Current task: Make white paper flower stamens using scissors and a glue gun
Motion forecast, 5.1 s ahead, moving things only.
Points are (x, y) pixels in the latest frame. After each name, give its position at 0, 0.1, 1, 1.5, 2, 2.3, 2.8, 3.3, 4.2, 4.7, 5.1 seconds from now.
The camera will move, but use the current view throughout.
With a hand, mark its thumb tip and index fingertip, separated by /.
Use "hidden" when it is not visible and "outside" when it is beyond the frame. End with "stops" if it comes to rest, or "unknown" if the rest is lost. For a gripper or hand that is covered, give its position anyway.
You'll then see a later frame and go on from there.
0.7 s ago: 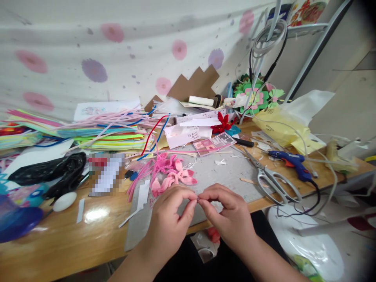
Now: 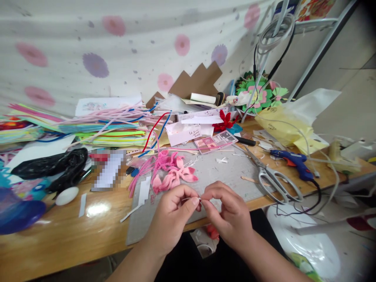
blue glue gun: (294, 161) (294, 161) (294, 157) (287, 189) (252, 209) (255, 211) (261, 211) (259, 212) (300, 156) (296, 160) (296, 160)
small white paper piece: (200, 198) (200, 198) (201, 187) (203, 186) (200, 193) (202, 197) (200, 195) (202, 195) (201, 181) (205, 187) (194, 199)
left hand: (198, 197)/(199, 204) (197, 197)/(199, 205) (201, 185)/(199, 193) (201, 185)/(202, 191) (197, 191)/(201, 198) (198, 196)/(202, 201) (196, 195)/(200, 201) (196, 194)/(200, 202) (199, 179)/(200, 182) (201, 187)/(204, 193) (191, 197)/(193, 205)
right hand: (205, 200)/(203, 204) (205, 200)/(202, 204) (302, 158)/(305, 162) (269, 202)/(265, 194) (240, 228)/(235, 220) (241, 231)/(237, 223) (244, 230)/(243, 220) (240, 230)/(240, 220) (291, 153)/(294, 161) (221, 197)/(218, 185) (196, 201)/(191, 202)

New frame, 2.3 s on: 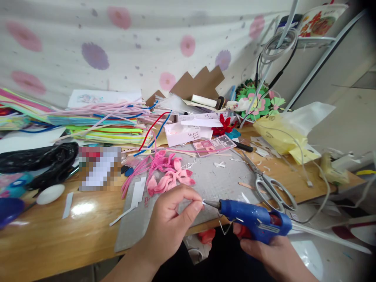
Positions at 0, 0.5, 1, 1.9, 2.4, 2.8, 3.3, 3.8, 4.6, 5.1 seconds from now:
blue glue gun: (255, 219) (261, 220) (260, 221) (296, 164) (292, 168) stops
small white paper piece: (203, 203) (201, 201) (202, 200) (201, 186) (206, 192) (195, 204) (191, 206) (188, 211) (196, 201) (184, 161)
left hand: (199, 201)/(203, 208) (196, 201)/(201, 207) (196, 200)/(200, 208) (200, 183)/(200, 187) (202, 192)/(205, 198) (191, 202)/(193, 211) (188, 204)/(192, 213) (185, 207)/(185, 220) (192, 198)/(194, 209) (184, 160)/(188, 163)
right hand: (241, 240)/(236, 231) (244, 238)/(242, 228) (240, 239)/(240, 228) (287, 162)/(289, 169) (222, 203)/(220, 191) (197, 207)/(192, 208) (198, 208)/(187, 209) (193, 214)/(187, 217) (201, 202)/(200, 207) (215, 201)/(214, 202)

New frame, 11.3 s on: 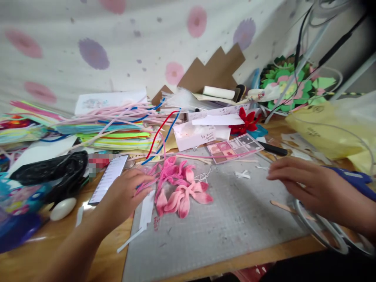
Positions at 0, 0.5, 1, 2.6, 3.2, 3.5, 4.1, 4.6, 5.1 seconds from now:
long white paper strip: (131, 240) (131, 240) (131, 240) (131, 240) (131, 240) (131, 240) (131, 240) (138, 234) (157, 213)
bunch of white paper stamens: (243, 174) (243, 174) (241, 174) (237, 179) (233, 177) (240, 179) stops
left hand: (153, 188)/(157, 180) (182, 184)/(189, 183) (183, 187)/(189, 184) (242, 183)/(240, 183) (234, 179)/(231, 181) (217, 178)/(212, 181) (211, 248)/(206, 248) (134, 238)/(138, 236) (165, 211)/(168, 206)
right hand: (276, 178)/(267, 179) (245, 166)/(243, 169) (246, 173)/(245, 176) (248, 182)/(248, 182) (245, 179)/(246, 181) (245, 177)/(239, 177) (212, 238)/(210, 241) (221, 217)/(222, 215) (247, 209)/(243, 208)

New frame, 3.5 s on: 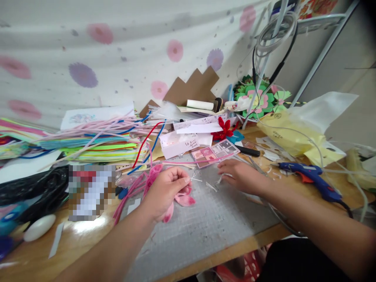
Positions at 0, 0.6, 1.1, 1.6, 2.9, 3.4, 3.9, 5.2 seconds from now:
blue glue gun: (310, 175) (310, 175) (310, 175) (310, 175) (310, 175) (313, 176) (312, 178) (249, 226)
long white paper strip: (112, 253) (112, 253) (120, 245) (138, 217) (208, 219) (200, 204) (193, 195) (186, 196)
left hand: (192, 178)/(188, 182) (184, 241)/(181, 242) (116, 249)/(120, 247) (145, 215)/(149, 210) (205, 221)/(202, 226) (198, 203)/(194, 214) (192, 197)/(189, 206) (183, 199)/(180, 209)
right hand: (222, 177)/(217, 179) (182, 228)/(181, 232) (195, 212)/(197, 212) (223, 206)/(220, 206) (244, 210)/(242, 216) (322, 183)/(328, 193) (306, 192)/(296, 196) (232, 231)/(236, 238)

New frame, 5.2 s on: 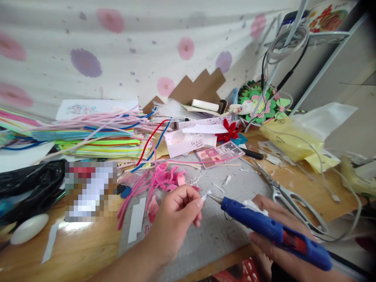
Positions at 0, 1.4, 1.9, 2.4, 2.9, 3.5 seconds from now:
blue glue gun: (271, 228) (263, 214) (260, 212) (261, 212) (262, 214) (323, 170)
left hand: (201, 200)/(199, 209) (204, 199)/(205, 200) (204, 196)/(203, 197) (203, 197)/(202, 197) (201, 199)/(204, 199) (204, 196)/(203, 203)
right hand: (253, 233)/(258, 240) (245, 231)/(247, 232) (241, 228)/(244, 232) (242, 226)/(247, 229) (245, 227)/(248, 227) (303, 179)/(305, 188)

